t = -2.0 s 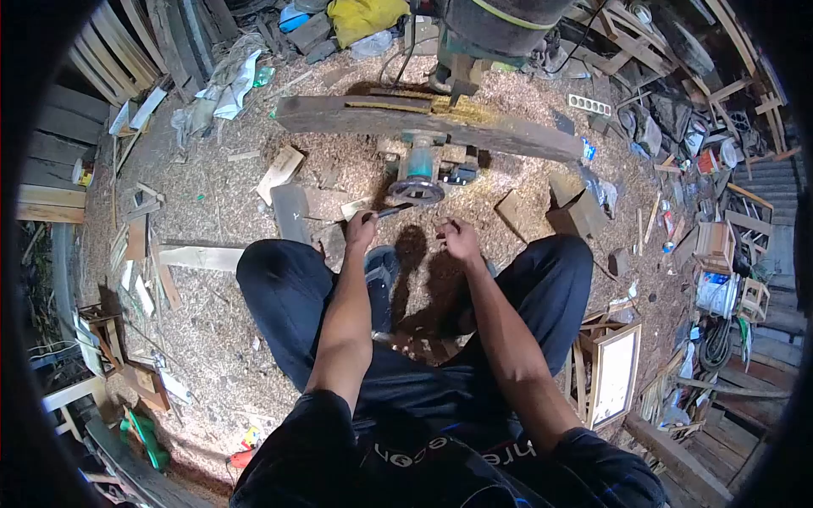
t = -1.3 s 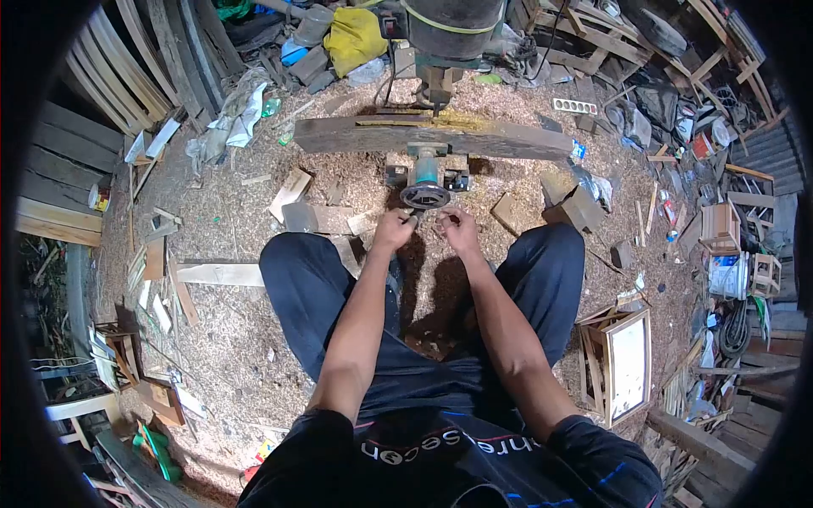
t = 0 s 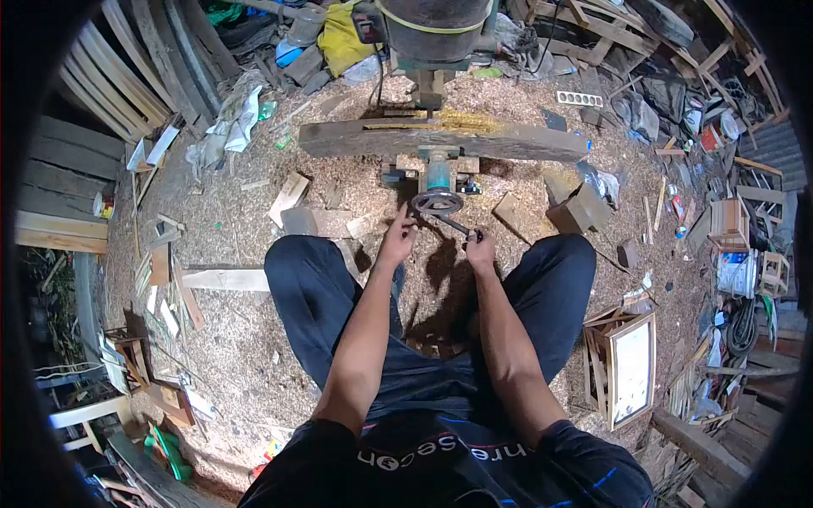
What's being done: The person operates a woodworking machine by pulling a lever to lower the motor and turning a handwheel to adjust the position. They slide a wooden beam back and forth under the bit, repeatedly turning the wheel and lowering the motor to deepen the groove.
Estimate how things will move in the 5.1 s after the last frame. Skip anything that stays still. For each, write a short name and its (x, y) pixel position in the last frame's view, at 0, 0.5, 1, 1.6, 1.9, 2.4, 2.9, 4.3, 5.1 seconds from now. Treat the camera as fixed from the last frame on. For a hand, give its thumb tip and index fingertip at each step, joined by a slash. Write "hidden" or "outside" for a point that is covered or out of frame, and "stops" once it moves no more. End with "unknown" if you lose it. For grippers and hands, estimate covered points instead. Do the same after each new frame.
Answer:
black metal handwheel: (437, 202) (437, 202) (437, 202) (437, 202) (437, 202) (437, 202) (437, 202) (417, 202) (418, 201)
crank lever with black knob: (455, 226) (455, 234) (454, 232) (453, 230) (456, 227) (448, 225) (412, 226) (398, 219) (398, 219)
left hand: (416, 229)/(404, 205) (419, 247)/(406, 222) (420, 247)/(410, 225) (420, 250)/(410, 230) (428, 247)/(421, 229) (428, 234)/(420, 222) (401, 220)/(409, 225) (405, 224)/(389, 227) (398, 219)/(395, 232)
right hand: (470, 232)/(472, 234) (468, 239)/(477, 250) (459, 234)/(471, 232) (456, 237)/(462, 234) (459, 234)/(469, 237) (466, 219)/(468, 233) (443, 213)/(424, 217) (432, 208)/(445, 193) (439, 205)/(442, 192)

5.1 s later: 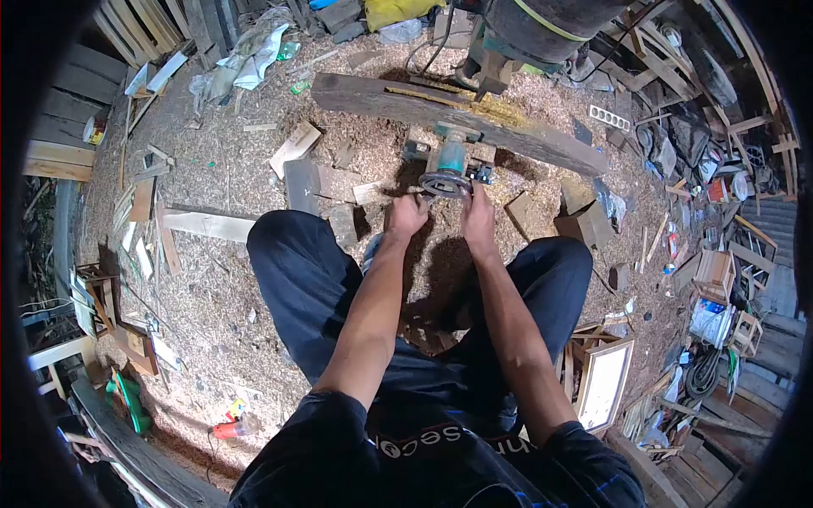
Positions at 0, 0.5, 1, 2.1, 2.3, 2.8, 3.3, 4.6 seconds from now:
black metal handwheel: (446, 184) (433, 182) stops
crank lever with black knob: (417, 197) (396, 198) (394, 199) (403, 197) stops
left hand: (417, 197)/(409, 208) (386, 191)/(365, 196) (404, 215)/(376, 194) (398, 100)/(398, 75) (414, 105)/(410, 78) (426, 107)/(422, 83) (418, 116)/(415, 90) (417, 163)/(413, 165)
right hand: (467, 194)/(473, 181) (452, 193)/(457, 186) (442, 192)/(447, 193) (511, 134)/(520, 110) (522, 138)/(532, 115) (530, 141)/(540, 119) (524, 138)/(534, 117) (445, 178)/(444, 176)

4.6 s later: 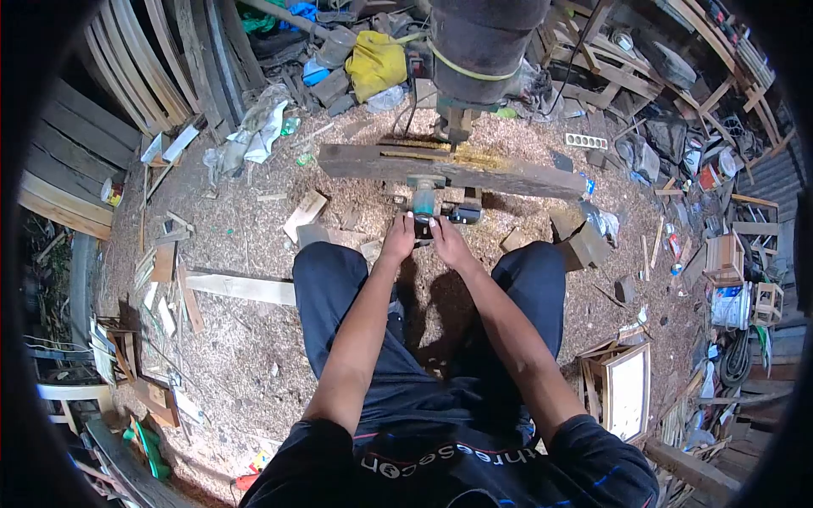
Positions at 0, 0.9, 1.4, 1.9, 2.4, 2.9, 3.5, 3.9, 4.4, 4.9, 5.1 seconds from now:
left hand: (409, 213)/(407, 216) (416, 218)/(406, 207) (388, 212)/(387, 213) (415, 220)/(406, 201) (388, 212)/(378, 217) (387, 221)/(403, 223) (402, 215)/(393, 207) (410, 207)/(407, 206) (397, 204)/(403, 202) (415, 195)/(405, 193) (399, 205)/(399, 198)
right hand: (433, 222)/(434, 222) (439, 217)/(434, 221) (440, 204)/(433, 197) (438, 215)/(444, 208) (444, 231)/(447, 234) (438, 217)/(432, 216) (447, 209)/(442, 213) (441, 219)/(431, 224) (450, 202)/(433, 209) (441, 217)/(434, 217) (436, 216)/(434, 215)

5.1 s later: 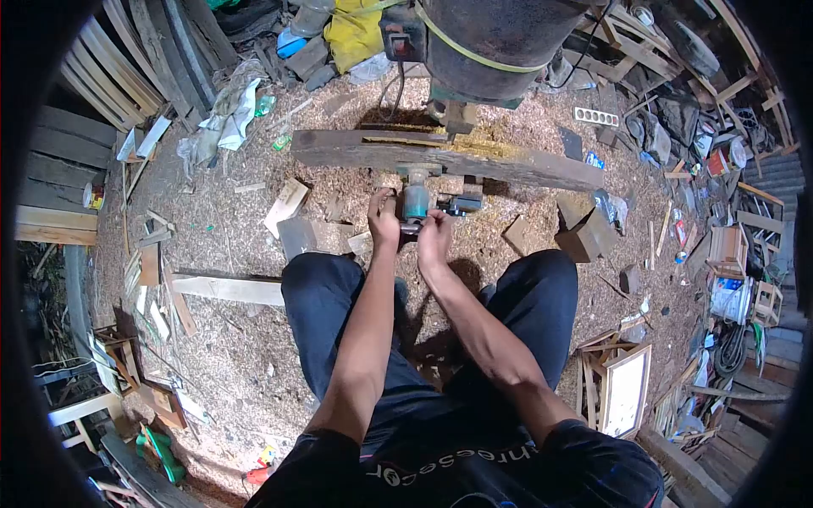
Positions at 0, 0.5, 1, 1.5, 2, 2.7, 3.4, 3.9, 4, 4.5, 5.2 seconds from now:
dark cylindrical motor head: (495, 46) (495, 46) (495, 46) (495, 46) (495, 46) (495, 46) outside outside outside outside outside
long feed lever with black grip: hidden hidden hidden hidden hidden hidden hidden (694, 32) (659, 15) (664, 30) outside
left hand: (388, 199)/(388, 191) (403, 196)/(402, 200) (404, 198)/(404, 212) (397, 202)/(399, 217) (397, 206)/(399, 224) (411, 80)/(380, 51) outside outside outside outside outside
right hand: (431, 216)/(429, 212) (453, 207)/(436, 214) (451, 208)/(432, 224) (436, 212)/(428, 221) (425, 213)/(423, 229) (564, 111)/(556, 119) unknown

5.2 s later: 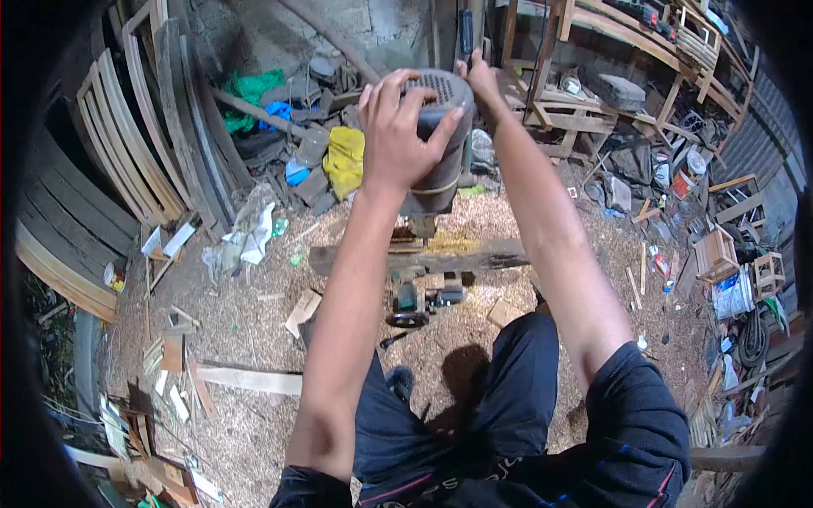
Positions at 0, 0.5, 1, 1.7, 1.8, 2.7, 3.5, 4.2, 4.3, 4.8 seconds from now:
dark cylindrical motor head: (429, 137) (432, 138) (412, 175) (412, 175) (412, 175) (427, 132) (431, 142) (433, 147) stops
long feed lever with black grip: (465, 53) (466, 58) hidden hidden hidden (468, 43) (478, 87) (487, 132) (485, 139) (487, 158)
left hand: (452, 113)/(431, 97) (451, 116)/(431, 98) (371, 318)/(363, 310) (389, 294)/(380, 283) (378, 253)/(365, 241) (433, 97)/(420, 78) (439, 98)/(433, 89) (440, 106)/(434, 100) stops
right hand: (458, 63)/(475, 50) (469, 98)/(470, 82) (431, 332)/(438, 319) (424, 297)/(432, 282) (426, 277)/(432, 264) (496, 57)/(490, 63) outside/(477, 28) (503, 55)/(492, 78) (504, 60)/(494, 83) (512, 98)/(501, 114)

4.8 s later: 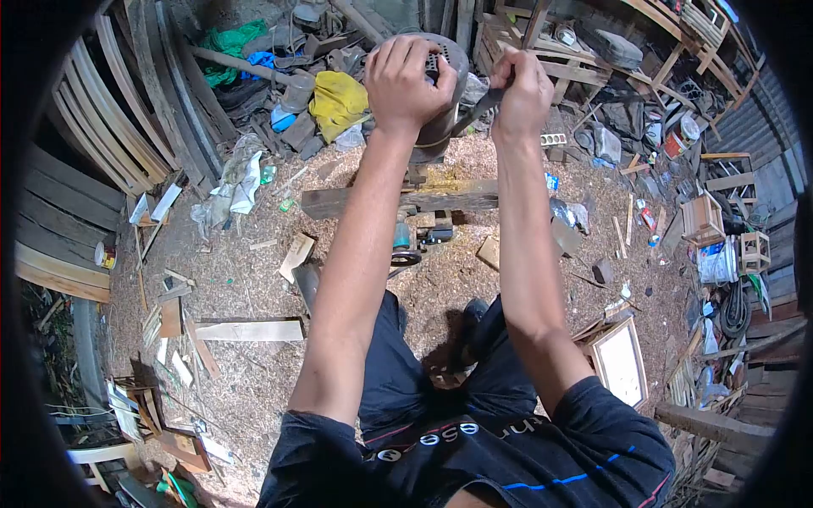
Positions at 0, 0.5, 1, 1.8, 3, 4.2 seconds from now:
dark cylindrical motor head: (427, 91) (428, 96) (425, 97) (426, 80) (470, 85) (470, 85)
long feed lever with black grip: (486, 103) (485, 125) (477, 138) (467, 5) hidden hidden
left hand: (438, 58)/(435, 51) (439, 62)/(436, 54) (438, 65)/(433, 58) (443, 33)/(441, 22) (375, 275)/(379, 272) (392, 276)/(382, 281)
right hand: (512, 50)/(501, 64) (520, 105)/(509, 130) (518, 153)/(505, 168) (465, 19)/(472, 6) (401, 274)/(402, 246) (404, 277)/(406, 246)

